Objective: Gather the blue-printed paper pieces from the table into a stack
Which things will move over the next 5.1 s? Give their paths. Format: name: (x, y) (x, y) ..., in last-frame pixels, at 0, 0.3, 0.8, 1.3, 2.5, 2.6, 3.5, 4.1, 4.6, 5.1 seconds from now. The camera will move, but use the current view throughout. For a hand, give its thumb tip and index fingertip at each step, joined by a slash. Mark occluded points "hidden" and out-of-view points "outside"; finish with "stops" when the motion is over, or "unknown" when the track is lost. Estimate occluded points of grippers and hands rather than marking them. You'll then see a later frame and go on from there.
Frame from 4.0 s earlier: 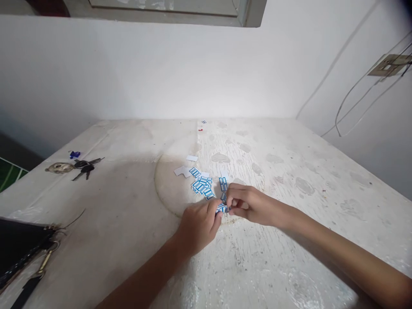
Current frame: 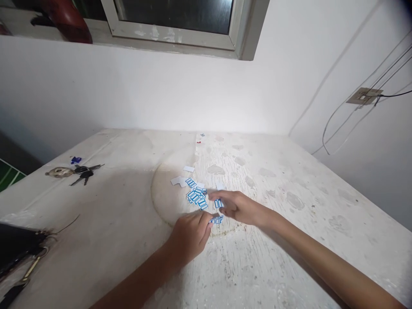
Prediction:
stack of blue-printed paper pieces: (216, 220) (207, 209) (201, 205) (198, 206) (198, 204) (199, 205) (212, 224) (211, 222) (214, 223) (215, 223)
blue-printed paper piece: (218, 203) (215, 198) (214, 212) (216, 232) (209, 231) (212, 228) hidden hidden hidden hidden
left hand: (210, 222)/(211, 224) (201, 215)/(203, 211) (198, 212)/(200, 207) (198, 209)/(198, 206) (198, 207)/(197, 206) (198, 209)/(198, 209) (207, 230)/(210, 227) (206, 228)/(208, 220) (204, 228)/(207, 230) (202, 229)/(207, 234)
right hand: (225, 208)/(208, 199) (222, 215)/(205, 204) (217, 217)/(205, 207) (220, 232)/(203, 231) (219, 232)/(202, 210) (221, 229)/(207, 203) (217, 225)/(205, 209) (218, 224)/(205, 218) (218, 225)/(210, 226) (218, 218)/(213, 222)

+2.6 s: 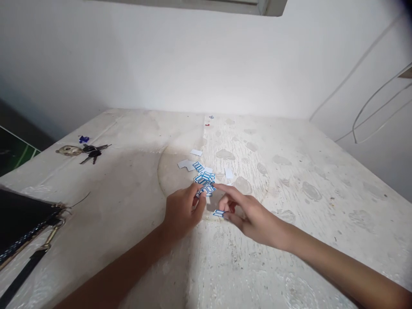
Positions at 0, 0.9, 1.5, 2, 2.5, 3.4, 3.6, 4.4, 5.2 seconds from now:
stack of blue-printed paper pieces: (205, 189) (218, 209) (218, 207) (221, 207) (221, 208) (221, 208) (222, 208) (220, 206) (216, 207)
bunch of blue-printed paper pieces: (206, 179) (206, 179) (206, 179) (206, 179) (206, 179) (204, 182) (208, 184) (236, 197) (232, 210)
left hand: (204, 193)/(204, 193) (213, 214)/(216, 211) (211, 212)/(214, 205) (210, 212)/(213, 214) (208, 213)/(212, 217) (209, 215)/(212, 214) (209, 215)/(212, 214) (218, 217)/(213, 209) (212, 210)/(212, 209)
right hand: (229, 215)/(214, 188) (224, 211)/(212, 194) (224, 210)/(211, 202) (225, 210)/(216, 211) (226, 204)/(219, 207) (206, 190)/(199, 179) (208, 189)/(201, 182) (230, 197)/(230, 197) (230, 204)/(229, 202)

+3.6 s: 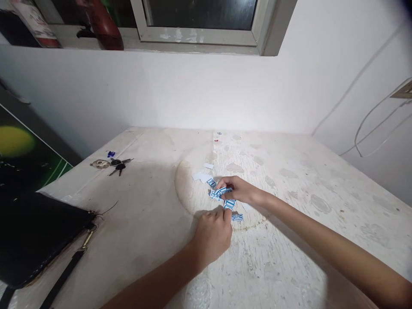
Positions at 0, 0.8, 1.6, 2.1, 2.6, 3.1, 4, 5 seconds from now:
bunch of blue-printed paper pieces: (223, 193) (251, 205) (248, 217) (242, 221) (245, 222) (251, 219) (250, 227) (250, 221)
left hand: (225, 222)/(227, 222) (233, 224)/(227, 217) (227, 218)/(226, 217) stops
right hand: (223, 198)/(216, 192) (244, 205)/(244, 205) (245, 211)/(243, 210) (241, 214)/(240, 216) (246, 216)/(239, 215) (253, 222)/(236, 205) (250, 220)/(231, 213) (251, 216)/(243, 213)

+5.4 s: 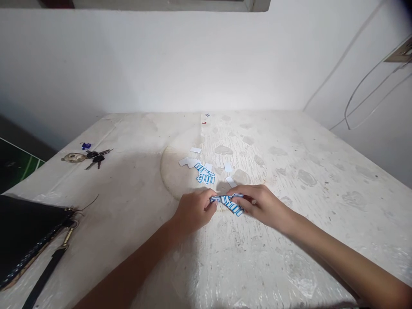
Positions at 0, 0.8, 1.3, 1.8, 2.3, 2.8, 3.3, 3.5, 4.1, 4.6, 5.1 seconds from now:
bunch of blue-printed paper pieces: (234, 205) (231, 205) (229, 204) (235, 208) (235, 214) (235, 210) (234, 200) (234, 198) (237, 200) (242, 202) (247, 194)
left hand: (213, 201)/(215, 202) (218, 203)/(213, 205) (216, 201)/(210, 206) (216, 201)/(212, 206) (215, 202)/(214, 205) (214, 201)/(215, 202) (217, 207)/(214, 205) (220, 208)/(215, 205) (219, 204)/(210, 208) stops
right hand: (235, 198)/(225, 199) (229, 198)/(230, 200) (238, 203)/(219, 191) (240, 208)/(220, 195) (241, 216)/(220, 194) (244, 210)/(225, 197) (231, 199)/(223, 201) (228, 197)/(225, 199) (232, 199)/(230, 202) (236, 202)/(235, 206) (249, 194)/(246, 194)

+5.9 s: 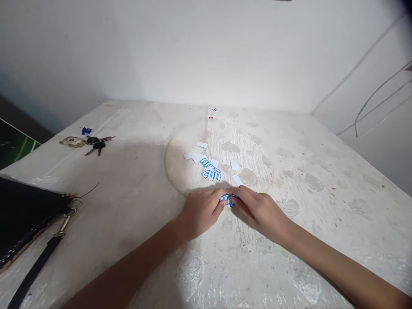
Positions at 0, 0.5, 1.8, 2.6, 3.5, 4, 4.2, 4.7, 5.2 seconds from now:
left hand: (224, 200)/(220, 203) (223, 206)/(222, 202) (224, 196)/(226, 190) (228, 203)/(223, 197) (220, 192)/(224, 200) (221, 192)/(225, 199) (221, 193)/(223, 199) (224, 192)/(221, 200) (230, 203)/(222, 199)
right hand: (234, 203)/(226, 196) (238, 201)/(246, 206) (239, 195)/(231, 188) (238, 198)/(236, 196) (240, 202)/(237, 200) (240, 201)/(237, 202) (240, 201)/(236, 200) (239, 200)/(232, 193) (238, 196)/(233, 193)

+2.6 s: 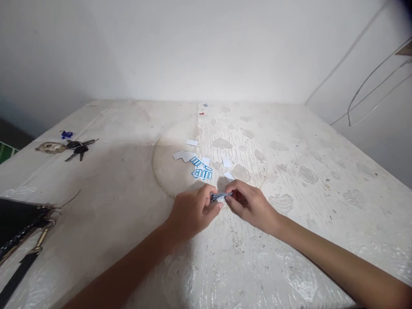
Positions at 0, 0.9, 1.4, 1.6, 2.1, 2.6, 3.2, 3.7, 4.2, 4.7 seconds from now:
stack of blue-printed paper pieces: (220, 197) (221, 199) (221, 200) (221, 200) (222, 197) (220, 194) (223, 192) (223, 194) (220, 196) (211, 188)
white face-down paper piece: (229, 176) (229, 176) (229, 176) (229, 176) (229, 176) (229, 176) (229, 176) (230, 180) (230, 183) (230, 196)
left hand: (218, 203)/(214, 197) (210, 193)/(215, 200) (211, 193)/(216, 199) (211, 193)/(214, 199) (214, 192)/(212, 200) (220, 203)/(213, 200) (216, 196)/(217, 189) (210, 195)/(212, 201) (212, 197)/(212, 196) (205, 191)/(207, 187)
right hand: (229, 198)/(227, 196) (232, 202)/(228, 200) (232, 201)/(228, 202) (231, 201)/(226, 200) (230, 200)/(223, 193) (229, 196)/(223, 193) (227, 193)/(217, 187) (231, 191)/(226, 177) (236, 188)/(225, 181) (237, 211)/(220, 189)

